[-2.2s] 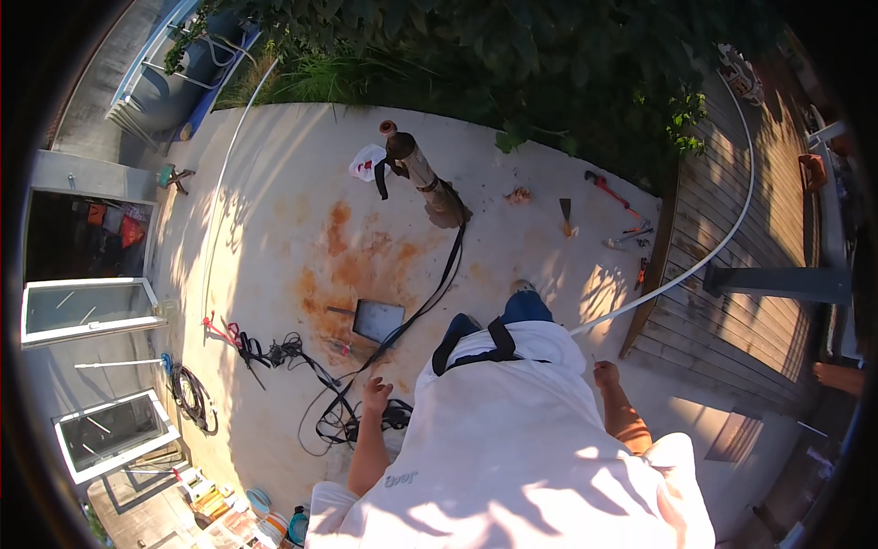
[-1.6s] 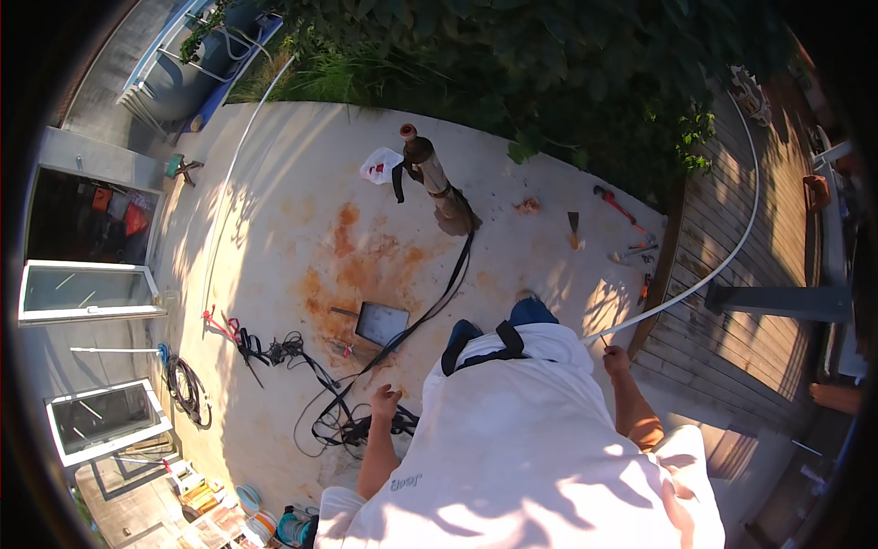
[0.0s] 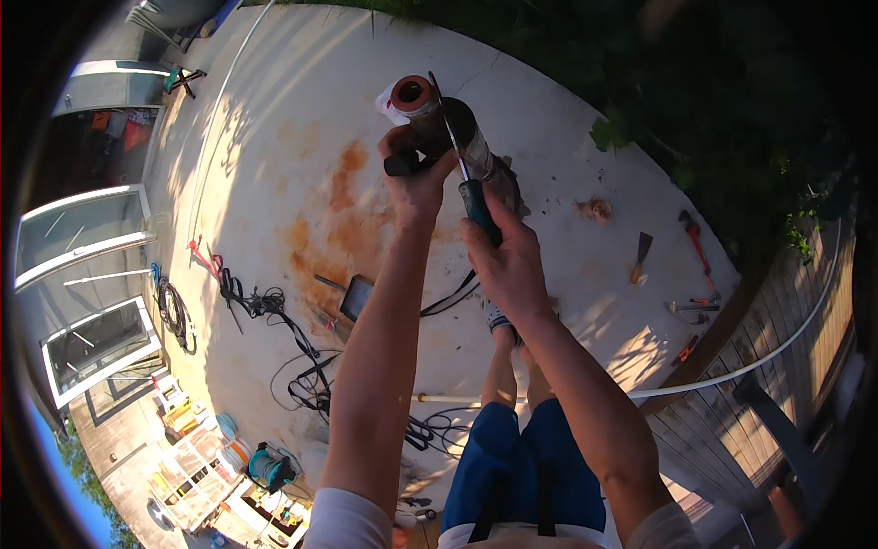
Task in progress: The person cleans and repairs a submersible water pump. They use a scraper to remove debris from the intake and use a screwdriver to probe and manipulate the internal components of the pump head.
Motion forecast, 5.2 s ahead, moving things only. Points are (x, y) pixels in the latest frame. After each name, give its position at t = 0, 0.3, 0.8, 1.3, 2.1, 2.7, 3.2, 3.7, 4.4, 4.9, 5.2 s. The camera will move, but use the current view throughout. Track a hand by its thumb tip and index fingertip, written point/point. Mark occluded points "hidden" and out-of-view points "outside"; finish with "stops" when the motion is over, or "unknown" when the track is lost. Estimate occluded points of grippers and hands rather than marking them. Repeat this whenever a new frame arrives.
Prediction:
long screwdriver with green handle: (466, 180) (484, 178) (440, 204) (504, 196) (475, 185) (475, 179) (467, 183) (490, 169) (535, 128) (510, 87) (504, 116)
left hand: (463, 151)/(414, 130) (459, 153)/(412, 132) (455, 157)/(409, 139) (451, 152)/(431, 114) (451, 164)/(436, 123) (450, 166)/(434, 129) (445, 166)/(429, 124) (445, 168)/(429, 128) (482, 166)/(425, 113) (487, 170)/(430, 133) (486, 164)/(431, 132)
right hand: (474, 217)/(488, 182) (465, 231)/(482, 192) (431, 247)/(439, 216) (500, 233)/(500, 221) (468, 223)/(481, 213) (468, 211)/(486, 210) (455, 220)/(472, 221) (478, 206)/(497, 210) (557, 153)/(571, 149) (544, 119)/(542, 108) (539, 118)/(534, 107)

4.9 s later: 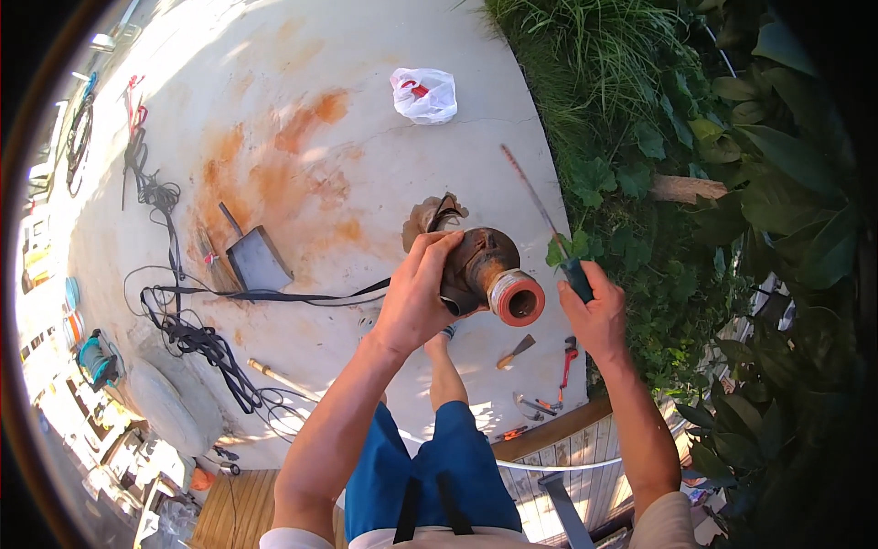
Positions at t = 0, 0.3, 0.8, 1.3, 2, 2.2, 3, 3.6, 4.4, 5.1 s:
long screwdriver with green handle: (554, 233) (526, 249) (526, 255) (559, 297) (604, 416) (607, 419) (595, 457) (551, 438) (542, 448) (599, 445)
left hand: (481, 302)/(460, 232) (484, 297)/(461, 232) (484, 301)/(463, 235) (487, 297)/(465, 230) (547, 340)/(536, 229) (562, 336)/(544, 257) (555, 320)/(529, 259) (547, 317)/(525, 254) (548, 332)/(533, 257) (555, 327)/(538, 258)
right hand: (557, 288)/(563, 278) (552, 280)/(556, 268) (549, 292)/(555, 282) (549, 312)/(556, 306) (610, 469)/(633, 439) (605, 479)/(654, 473) outside/(636, 545) outside/(538, 547) (501, 530)/(514, 547) outside/(622, 536)

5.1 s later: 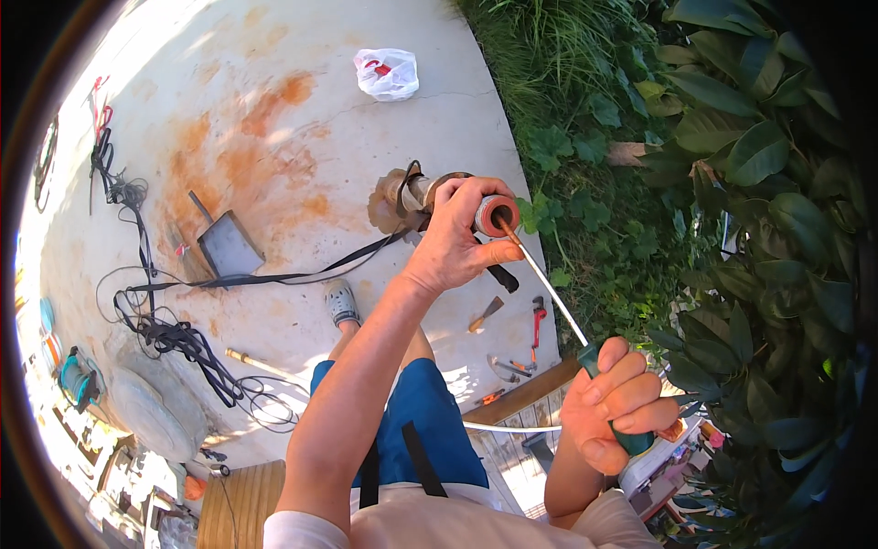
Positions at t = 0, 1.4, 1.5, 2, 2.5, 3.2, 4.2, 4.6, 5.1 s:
long screwdriver with green handle: (582, 340) (560, 220) (551, 208) (541, 216) (588, 285) (442, 280) (428, 196) (392, 140) (377, 175)
left hand: (525, 253)/(504, 196) (498, 224)/(471, 169) (502, 224)/(472, 167) (502, 219)/(469, 167) (500, 226)/(468, 166) (493, 230)/(461, 167) (484, 237)/(459, 170) (484, 236)/(471, 165) (478, 241)/(464, 163)
right hand: (583, 449)/(624, 428) (642, 229)/(647, 201) (634, 215)/(643, 185) (612, 223)/(622, 211) (670, 432)/(695, 378) (453, 362)/(456, 358) (446, 129)/(461, 137) (308, 96)/(324, 103) (305, 139)/(326, 140)

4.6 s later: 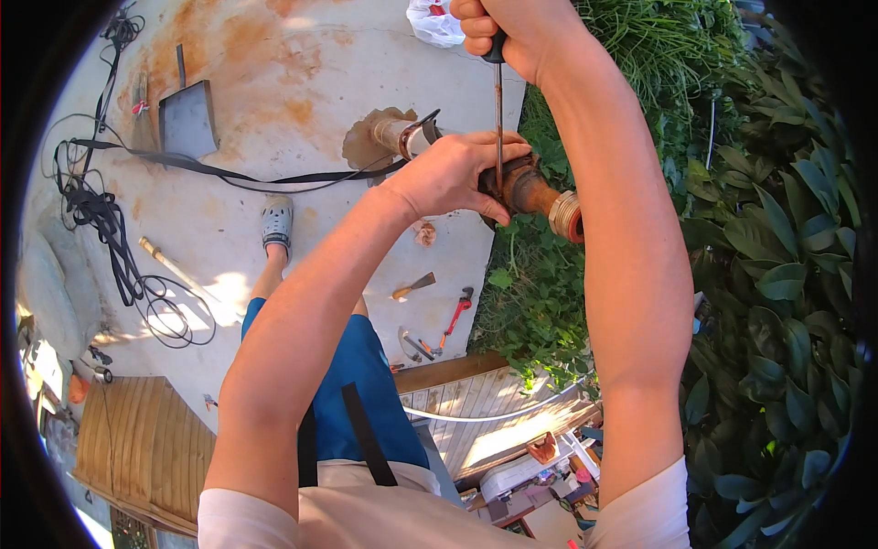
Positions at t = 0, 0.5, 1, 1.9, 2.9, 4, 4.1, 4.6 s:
long screwdriver with green handle: (498, 75) (489, 101) (593, 165) (469, 237) (477, 215) (478, 206) (447, 239) (475, 238)
left hand: (504, 220)/(529, 145) (497, 222)/(523, 139) (507, 209)/(469, 168) (509, 217)/(462, 184) (502, 207)/(457, 183) (508, 212)/(465, 183) stops
right hand: outside (426, 9)/(449, 27) (677, 174)/(694, 176) (395, 342)/(408, 323) (392, 316)/(413, 313) (392, 353)/(403, 325) (391, 348)/(397, 321) (418, 335)/(436, 316)

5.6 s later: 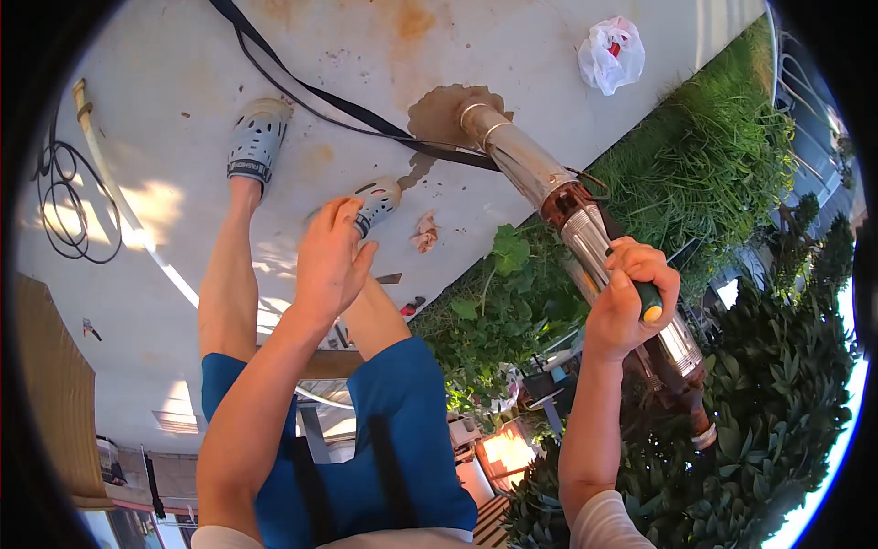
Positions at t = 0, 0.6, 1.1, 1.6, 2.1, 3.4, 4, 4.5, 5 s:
long screwdriver with green handle: (635, 285) (626, 220) (623, 184) (602, 191) (608, 166) (600, 172) (610, 154) (614, 143) (614, 144)
left hand: (377, 248)/(372, 199) (393, 245)/(384, 208) (390, 243)/(381, 204) (381, 209)/(390, 198) (333, 183)/(412, 192) (357, 189)/(413, 203) (359, 187)/(414, 204) (356, 186)/(411, 201) (350, 186)/(412, 200)
right hand: (611, 272)/(630, 274) (615, 210)/(626, 209) (637, 152)/(640, 156) (599, 168)/(601, 167) (597, 137)/(601, 140) (602, 135)/(605, 137) (616, 105)/(622, 113) (617, 87)/(624, 95) (617, 84)/(624, 92)

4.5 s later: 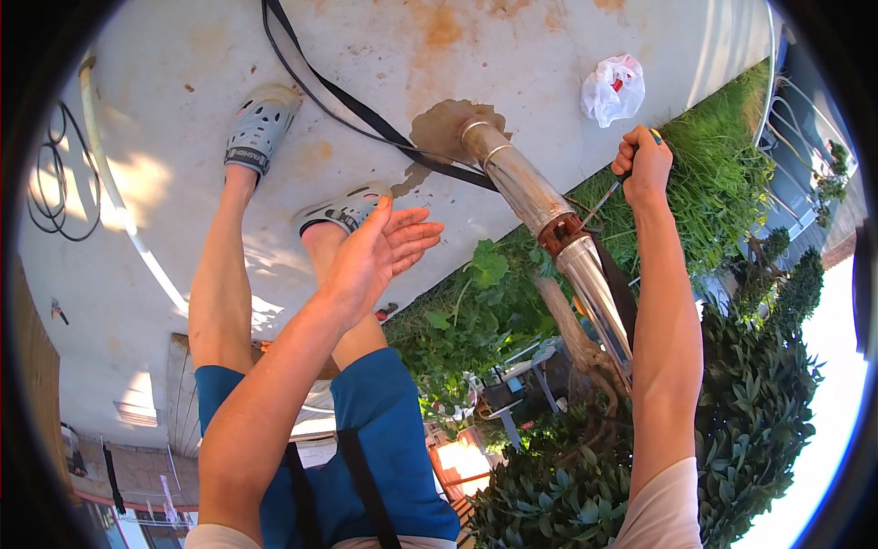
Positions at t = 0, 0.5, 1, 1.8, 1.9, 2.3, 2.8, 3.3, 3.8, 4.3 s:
long screwdriver with green handle: (619, 183) (620, 184) (603, 178) (609, 173) (601, 192) (479, 315) (436, 405) (400, 430) (385, 413) hidden
left hand: (382, 192)/(428, 214) (375, 191)/(430, 213) (379, 194)/(428, 217) (371, 189)/(430, 211) (365, 187)/(433, 210) (343, 190)/(416, 211) (43, 196)/(169, 161) unknown
right hand: (631, 132)/(636, 141) (633, 131)/(638, 139) (600, 146)/(604, 151) (588, 158)/(593, 163) (577, 172)/(585, 178) (458, 308)/(467, 314) (426, 408)/(430, 406) (394, 431)/(393, 429) (383, 408)/(367, 419) (427, 416)/(401, 426)

